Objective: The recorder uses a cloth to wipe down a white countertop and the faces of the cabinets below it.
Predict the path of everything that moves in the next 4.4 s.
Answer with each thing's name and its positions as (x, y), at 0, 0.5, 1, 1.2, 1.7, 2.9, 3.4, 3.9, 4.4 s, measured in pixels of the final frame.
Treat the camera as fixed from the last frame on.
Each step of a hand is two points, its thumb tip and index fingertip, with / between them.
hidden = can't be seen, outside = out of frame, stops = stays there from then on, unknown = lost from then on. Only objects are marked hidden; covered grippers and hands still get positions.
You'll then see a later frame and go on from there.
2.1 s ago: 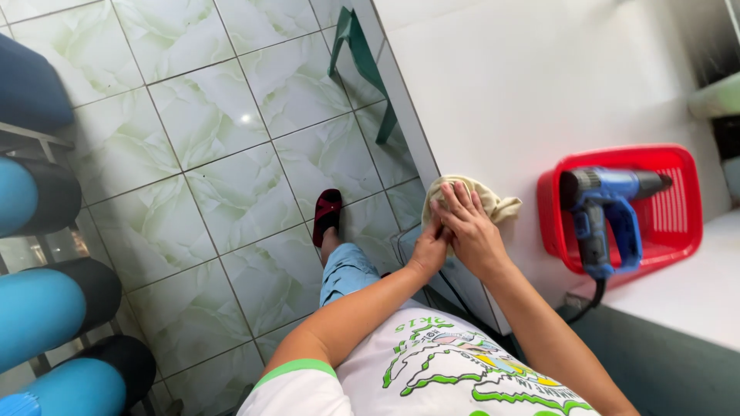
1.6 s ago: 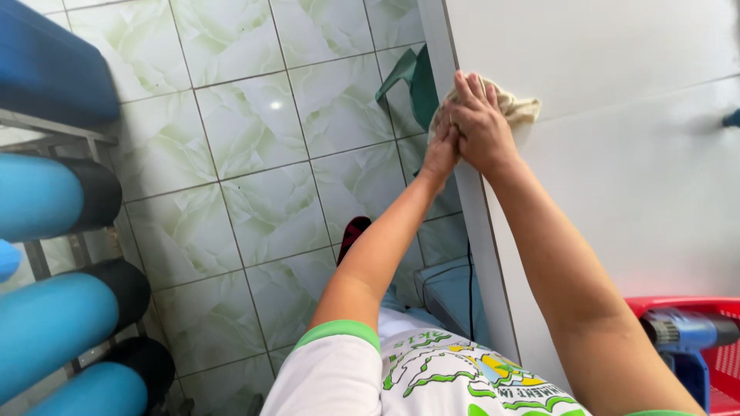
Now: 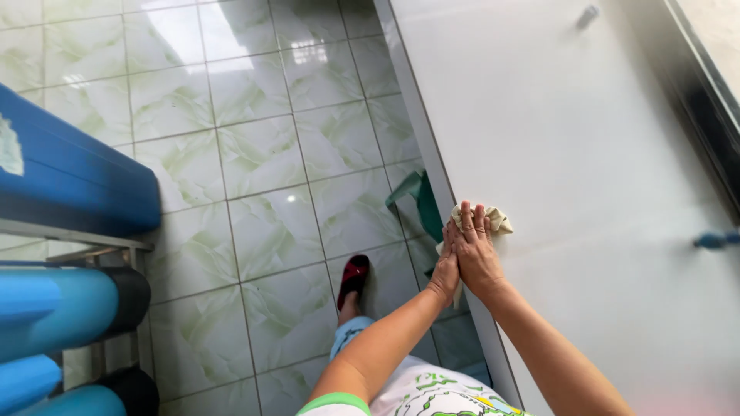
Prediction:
pale yellow cloth: (475, 224) (427, 73) (441, 144) (460, 207) (469, 205) (403, 35) (441, 172) (435, 144) (400, 21)
left hand: (456, 233)/(456, 217) (406, 79)/(409, 77) (437, 161)/(444, 155) (461, 225)/(453, 211) (463, 215)/(469, 206) (397, 44)/(411, 53) (455, 196)/(437, 180) (446, 158)/(448, 151) (406, 32)/(404, 35)
right hand: (460, 245)/(451, 216) (409, 95)/(400, 74) (438, 168)/(429, 145) (463, 235)/(453, 204) (459, 236)/(452, 205) (401, 54)/(395, 32) (444, 196)/(438, 164) (438, 163)/(435, 130) (399, 30)/(393, 2)

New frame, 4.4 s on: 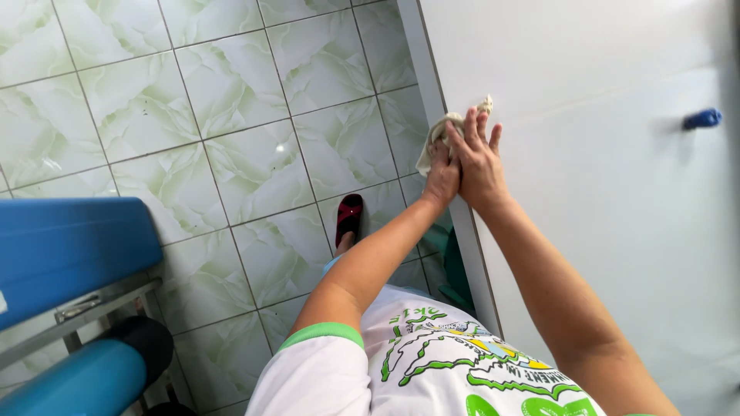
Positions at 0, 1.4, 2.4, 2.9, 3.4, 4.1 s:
pale yellow cloth: (453, 133) (445, 115) outside outside (417, 16) outside
left hand: (459, 146)/(451, 130) (459, 140)/(432, 120) outside outside (433, 51)/(409, 39) outside
right hand: (453, 157)/(449, 125) (453, 147)/(456, 106) outside outside (417, 44)/outside outside

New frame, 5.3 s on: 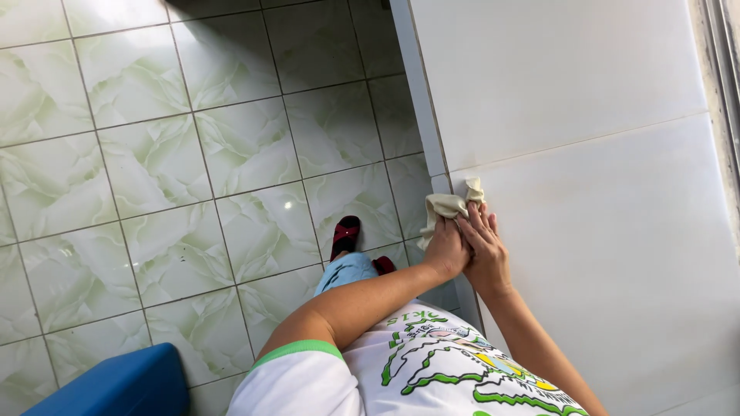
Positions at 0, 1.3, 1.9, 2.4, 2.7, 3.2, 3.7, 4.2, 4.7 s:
pale yellow cloth: (453, 209) outside (414, 29) (439, 149) (429, 115) outside outside outside outside
left hand: (471, 230)/(457, 207) outside (428, 64)/(406, 47) (451, 178)/(426, 157) (445, 137)/(424, 127) (416, 5)/(404, 7) outside outside outside
right hand: (462, 241)/(460, 216) outside (419, 51)/(421, 14) (444, 178)/(450, 143) (433, 137)/(438, 98) (406, 3)/outside outside outside outside

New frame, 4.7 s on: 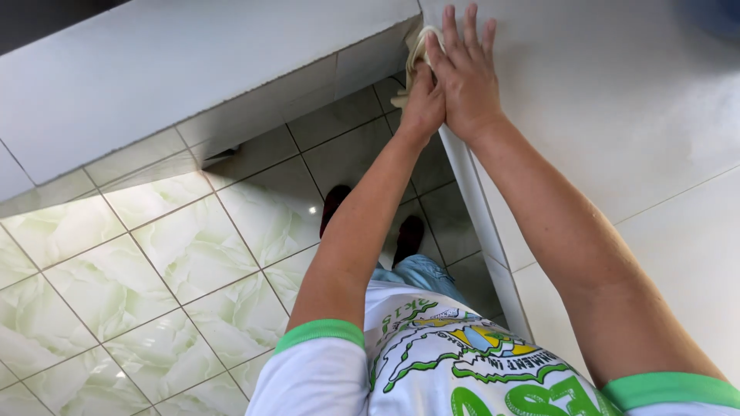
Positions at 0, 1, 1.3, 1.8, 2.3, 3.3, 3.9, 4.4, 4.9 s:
pale yellow cloth: (421, 55) (494, 257) (475, 208) (405, 65) (447, 18) (375, 28) outside outside outside
left hand: (455, 70)/(439, 54) (500, 281)/(491, 252) (485, 214)/(475, 194) (426, 56)/(437, 44) (434, 49)/(430, 19) (378, 24)/outside outside outside outside
right hand: (436, 75)/(429, 38) (502, 293)/(500, 270) (487, 232)/(489, 206) (430, 62)/(427, 26) outside (420, 32)/outside outside outside outside

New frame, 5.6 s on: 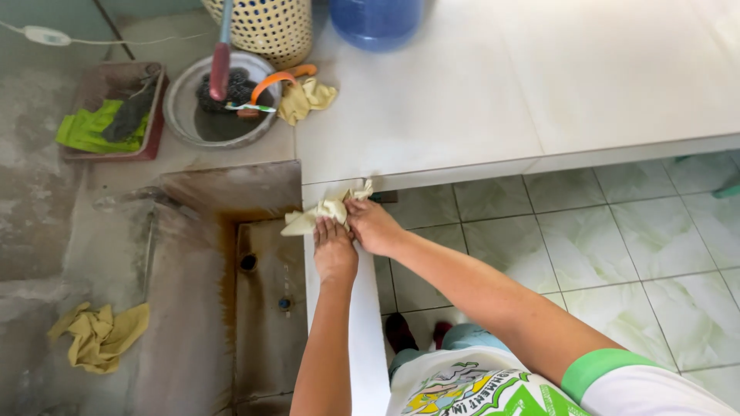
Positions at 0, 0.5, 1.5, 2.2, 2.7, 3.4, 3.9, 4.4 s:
pale yellow cloth: (330, 211) (363, 317) (327, 189) (358, 314) (346, 200) (385, 307) (400, 235) (379, 251)
left hand: (349, 233)/(334, 219) (384, 348)/(365, 327) (345, 209)/(332, 188) (389, 335)/(378, 302) (367, 219)/(366, 195) (400, 327)/(386, 309) (412, 269)/(398, 256) (393, 270)/(391, 265)
right hand: (352, 231)/(347, 216) (393, 346)/(383, 319) (351, 209)/(351, 188) (391, 331)/(386, 325) (376, 210)/(366, 204) (407, 316)/(395, 305) (414, 222)/(392, 219) (370, 236)/(363, 233)

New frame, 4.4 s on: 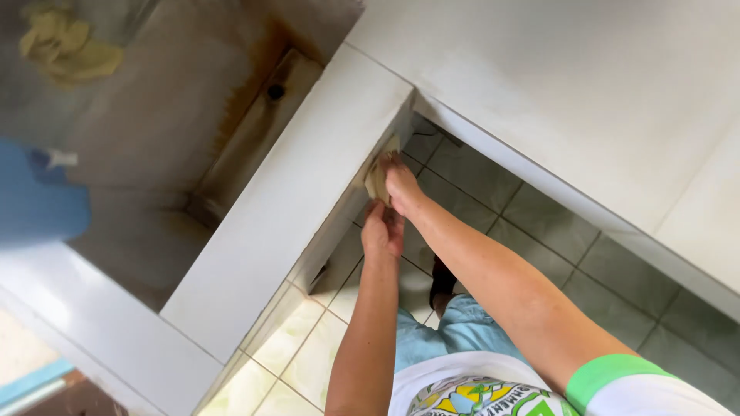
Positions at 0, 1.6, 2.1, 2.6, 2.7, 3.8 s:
pale yellow cloth: (382, 173) (364, 154) (376, 186) (328, 204) (329, 202) (342, 230)
left hand: (378, 202)/(382, 195) (378, 173)/(371, 167) (377, 213)/(373, 200) (330, 220)/(320, 214) (332, 224)/(326, 216) (352, 246)/(345, 243)
right hand: (384, 153)/(384, 143) (384, 162)/(377, 138) (376, 196)/(368, 182) unknown

